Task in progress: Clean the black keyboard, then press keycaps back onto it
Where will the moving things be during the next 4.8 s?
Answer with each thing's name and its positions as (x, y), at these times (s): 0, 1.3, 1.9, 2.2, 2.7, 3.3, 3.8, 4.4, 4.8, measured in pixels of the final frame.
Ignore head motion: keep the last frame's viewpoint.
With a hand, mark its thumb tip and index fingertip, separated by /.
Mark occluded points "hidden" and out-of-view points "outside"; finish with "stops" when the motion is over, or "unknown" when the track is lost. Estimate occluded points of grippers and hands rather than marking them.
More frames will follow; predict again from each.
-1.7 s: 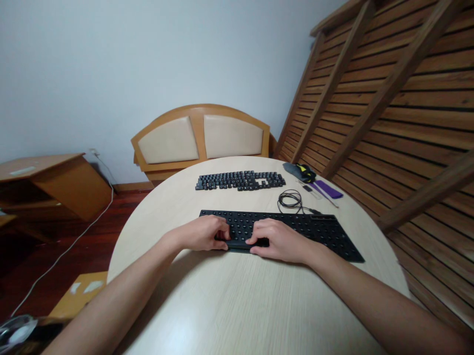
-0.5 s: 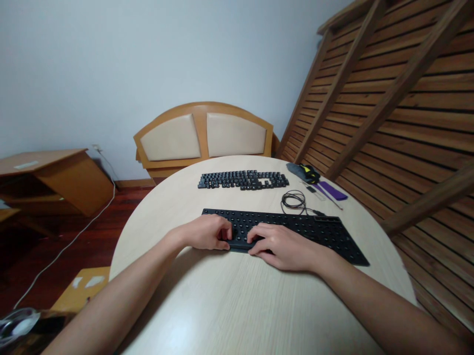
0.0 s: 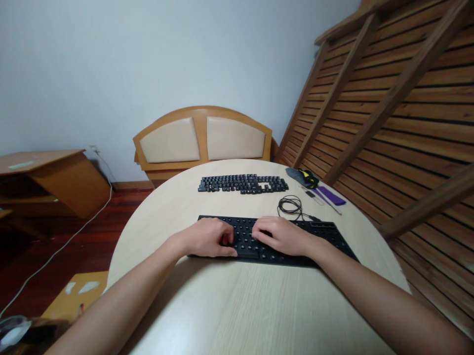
black keyboard: (270, 240) (265, 240) (261, 241) (262, 240) (261, 241) (260, 242) (260, 241) (254, 242) (253, 242)
small black keycap: hidden (244, 193) (260, 208) (257, 231) (254, 255) (252, 256) (251, 258) (249, 260) hidden
left hand: (235, 256)/(231, 245) (249, 267)/(252, 227) (253, 261)/(251, 225) (253, 268)/(250, 224) unknown
right hand: (253, 234)/(253, 238) (247, 196)/(241, 193) (262, 210)/(257, 206) (258, 235)/(254, 230) (258, 260)/(253, 255) (254, 261)/(250, 254) (254, 263)/(250, 257) (253, 197)/(251, 191) (248, 192)/(247, 191)

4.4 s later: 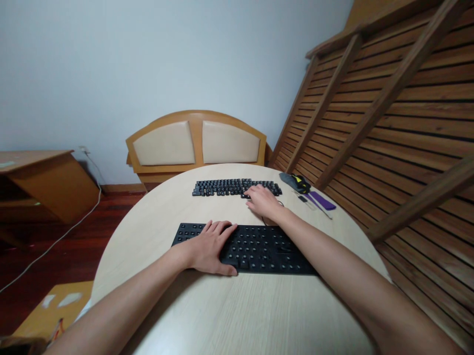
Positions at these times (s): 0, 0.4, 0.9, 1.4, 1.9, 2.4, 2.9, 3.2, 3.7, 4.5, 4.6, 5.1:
small black keycap: (244, 196) (242, 196) (242, 220) (250, 259) (248, 261) stops
right hand: (247, 202)/(245, 195) (242, 196)/(242, 196) (243, 222)/(240, 220) (252, 264)/(246, 260) (251, 264)/(245, 259) (251, 265)/(246, 261) stops

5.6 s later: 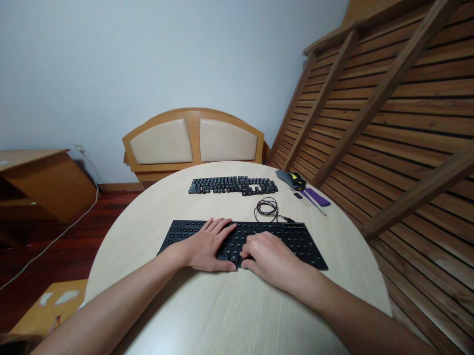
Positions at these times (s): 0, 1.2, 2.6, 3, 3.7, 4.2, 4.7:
small black keycap: hidden (242, 195) (251, 255) (251, 257) (251, 257) (255, 248) (251, 258)
right hand: (244, 264)/(245, 261) (243, 195)/(242, 195) (255, 259)/(249, 255) (254, 262)/(250, 258) (255, 263)/(251, 259) (259, 253)/(253, 249) (253, 264)/(250, 257)

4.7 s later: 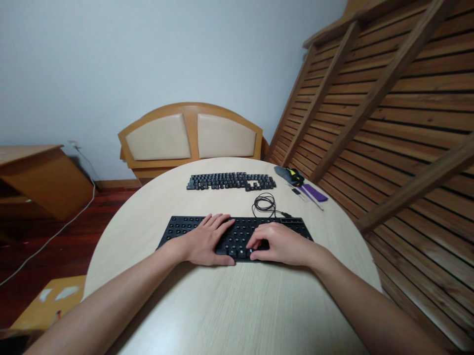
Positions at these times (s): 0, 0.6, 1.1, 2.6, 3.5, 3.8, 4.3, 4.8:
black keyboard: (237, 239) hidden hidden (237, 239) (229, 239) (224, 239) stops
small black keycap: hidden hidden hidden hidden (244, 192) (244, 225) (243, 253) (244, 254)
right hand: (251, 258)/(248, 251) (252, 257)/(246, 252) (254, 248)/(246, 246) (250, 232)/(252, 232) (246, 194)/(245, 192) (247, 228)/(243, 225) (249, 256)/(244, 252) (248, 257)/(245, 254)

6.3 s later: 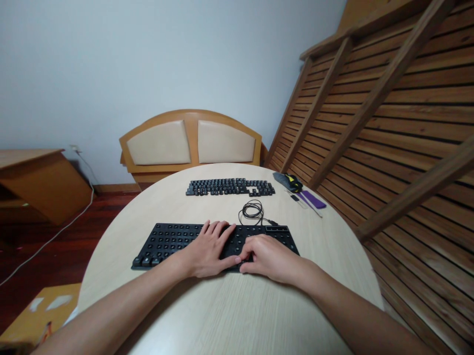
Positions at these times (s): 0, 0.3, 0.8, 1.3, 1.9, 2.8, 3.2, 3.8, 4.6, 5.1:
small black keycap: hidden hidden hidden (252, 193) (255, 195) (243, 260) (242, 260) (244, 261) hidden hidden
right hand: (242, 270)/(240, 265) (242, 270)/(239, 265) (253, 207)/(253, 208) (251, 196)/(250, 193) (255, 197)/(253, 195) (247, 262)/(242, 256) (244, 264)/(240, 258) (251, 253)/(245, 247) (264, 208)/(262, 210) (258, 196)/(254, 191)

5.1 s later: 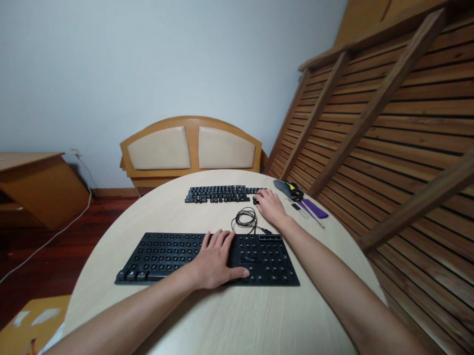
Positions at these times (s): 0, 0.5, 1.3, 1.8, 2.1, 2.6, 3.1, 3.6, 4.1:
small black keycap: (256, 201) (253, 201) (247, 265) (246, 274) (247, 272) (247, 273) (248, 275) hidden hidden
left hand: (252, 273)/(235, 233) (246, 262)/(234, 232) (243, 265)/(234, 232) (243, 264)/(234, 232) (246, 267)/(235, 230) (248, 269)/(234, 229) stops
right hand: (258, 204)/(254, 199) (254, 203)/(251, 200) (249, 271)/(246, 265) (247, 280)/(244, 273) (248, 280)/(247, 271) (247, 285)/(250, 275) (249, 285)/(251, 275) (264, 207)/(260, 202) (258, 205)/(255, 204)

